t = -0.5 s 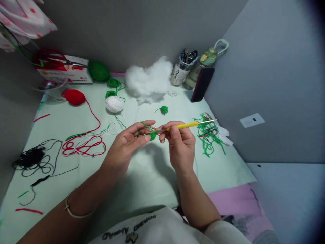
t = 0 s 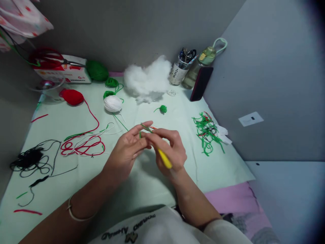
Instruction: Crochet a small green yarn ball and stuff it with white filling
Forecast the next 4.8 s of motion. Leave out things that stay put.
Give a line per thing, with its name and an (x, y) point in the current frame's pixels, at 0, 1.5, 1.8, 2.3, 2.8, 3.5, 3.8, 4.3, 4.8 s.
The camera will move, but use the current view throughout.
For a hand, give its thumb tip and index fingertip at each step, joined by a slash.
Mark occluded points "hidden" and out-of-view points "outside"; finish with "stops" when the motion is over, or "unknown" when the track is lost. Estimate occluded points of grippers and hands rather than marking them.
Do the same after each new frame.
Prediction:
yellow-handled crochet hook: (164, 157) (169, 150) (184, 128) (184, 126) (190, 134) (177, 134) (183, 125) (189, 137) (168, 153)
right hand: (155, 141)/(147, 138) (155, 139)/(147, 135) (172, 127)/(162, 128) (171, 126)/(163, 131) (173, 131)/(163, 131) (163, 130)/(156, 131) (173, 125)/(165, 129) (171, 133)/(162, 131) (156, 139)/(149, 135)

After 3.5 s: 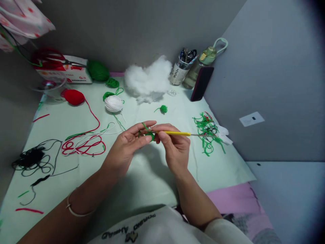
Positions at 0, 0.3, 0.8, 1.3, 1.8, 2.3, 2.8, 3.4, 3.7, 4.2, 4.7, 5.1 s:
yellow-handled crochet hook: (177, 134) (183, 124) (189, 136) (168, 153) (183, 126) (179, 145) (163, 153) (183, 125) (177, 146) (161, 157) (180, 137) (181, 130)
right hand: (163, 130)/(156, 130) (173, 124)/(164, 128) (170, 133)/(162, 131) (156, 139)/(149, 134) (170, 125)/(163, 128) (161, 136)/(154, 134) (155, 138)/(147, 135) (173, 124)/(164, 129) (160, 142)/(153, 139) (152, 140)/(144, 137) (158, 134)/(150, 133) (165, 129)/(157, 130)

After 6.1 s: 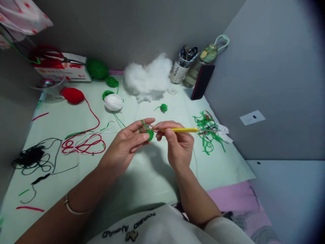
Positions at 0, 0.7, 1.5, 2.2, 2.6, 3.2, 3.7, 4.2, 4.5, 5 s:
yellow-handled crochet hook: (183, 130) (179, 130) (190, 131) (184, 127) (184, 124) (181, 129) (187, 127) (184, 126) (166, 152) (183, 125)
right hand: (168, 128)/(158, 129) (165, 127)/(158, 128) (173, 128)/(163, 129) (168, 127)/(160, 127) (172, 124)/(163, 128) (167, 128)/(158, 129) (170, 126)/(162, 126) (170, 127)/(161, 128) (157, 138)/(148, 135) (172, 125)/(163, 127)

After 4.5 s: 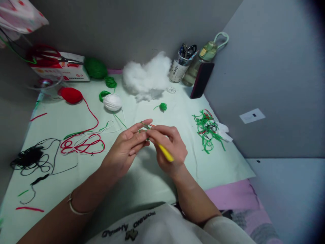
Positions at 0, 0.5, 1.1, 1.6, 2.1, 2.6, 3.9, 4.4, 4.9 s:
yellow-handled crochet hook: (165, 151) (181, 124) (189, 130) (169, 146) (172, 138) (178, 130) (179, 131) (181, 125) (182, 123)
right hand: (156, 138)/(146, 135) (170, 124)/(161, 126) (174, 128)/(162, 128) (154, 135)/(148, 131) (155, 133)/(148, 131) (161, 127)/(154, 127) (164, 127)/(156, 128) (169, 124)/(160, 125) (171, 123)/(162, 126)

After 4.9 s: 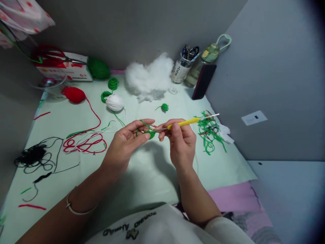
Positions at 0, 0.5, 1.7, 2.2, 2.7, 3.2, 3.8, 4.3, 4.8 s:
yellow-handled crochet hook: (184, 123) (188, 127) (177, 141) (182, 130) (183, 128) (184, 123) (186, 136) (181, 129) (179, 132)
right hand: (173, 123)/(165, 126) (174, 127)/(164, 129) (159, 137)/(151, 133) (167, 128)/(158, 127) (167, 127)/(159, 126) (173, 124)/(164, 126) (167, 133)/(158, 130) (166, 127)/(158, 127) (160, 129)/(154, 128)

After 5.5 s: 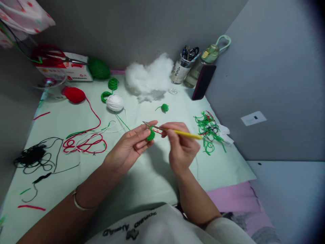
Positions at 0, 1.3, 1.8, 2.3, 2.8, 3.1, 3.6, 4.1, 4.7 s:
yellow-handled crochet hook: (185, 134) (179, 135) (178, 131) (185, 123) (186, 133) (181, 148) (187, 123) (188, 135) (185, 135)
small green crochet piece in progress: (150, 135) (153, 136) (153, 135) (151, 134) (147, 132) (152, 134) (151, 133) (148, 132) (146, 130)
left hand: (152, 129)/(156, 123) (156, 133)/(152, 115) (155, 132)/(154, 117) (152, 133)/(154, 120) (151, 134)/(150, 119) (155, 134)/(148, 115) (153, 132)/(152, 120) (153, 133)/(149, 118) (150, 129)/(147, 114)
right hand: (168, 130)/(161, 128) (160, 133)/(152, 130) (163, 128)/(157, 127) (174, 122)/(166, 126) (169, 131)/(160, 131) (164, 139)/(156, 138) (175, 123)/(167, 127) (171, 132)/(163, 131) (167, 131)/(160, 130)

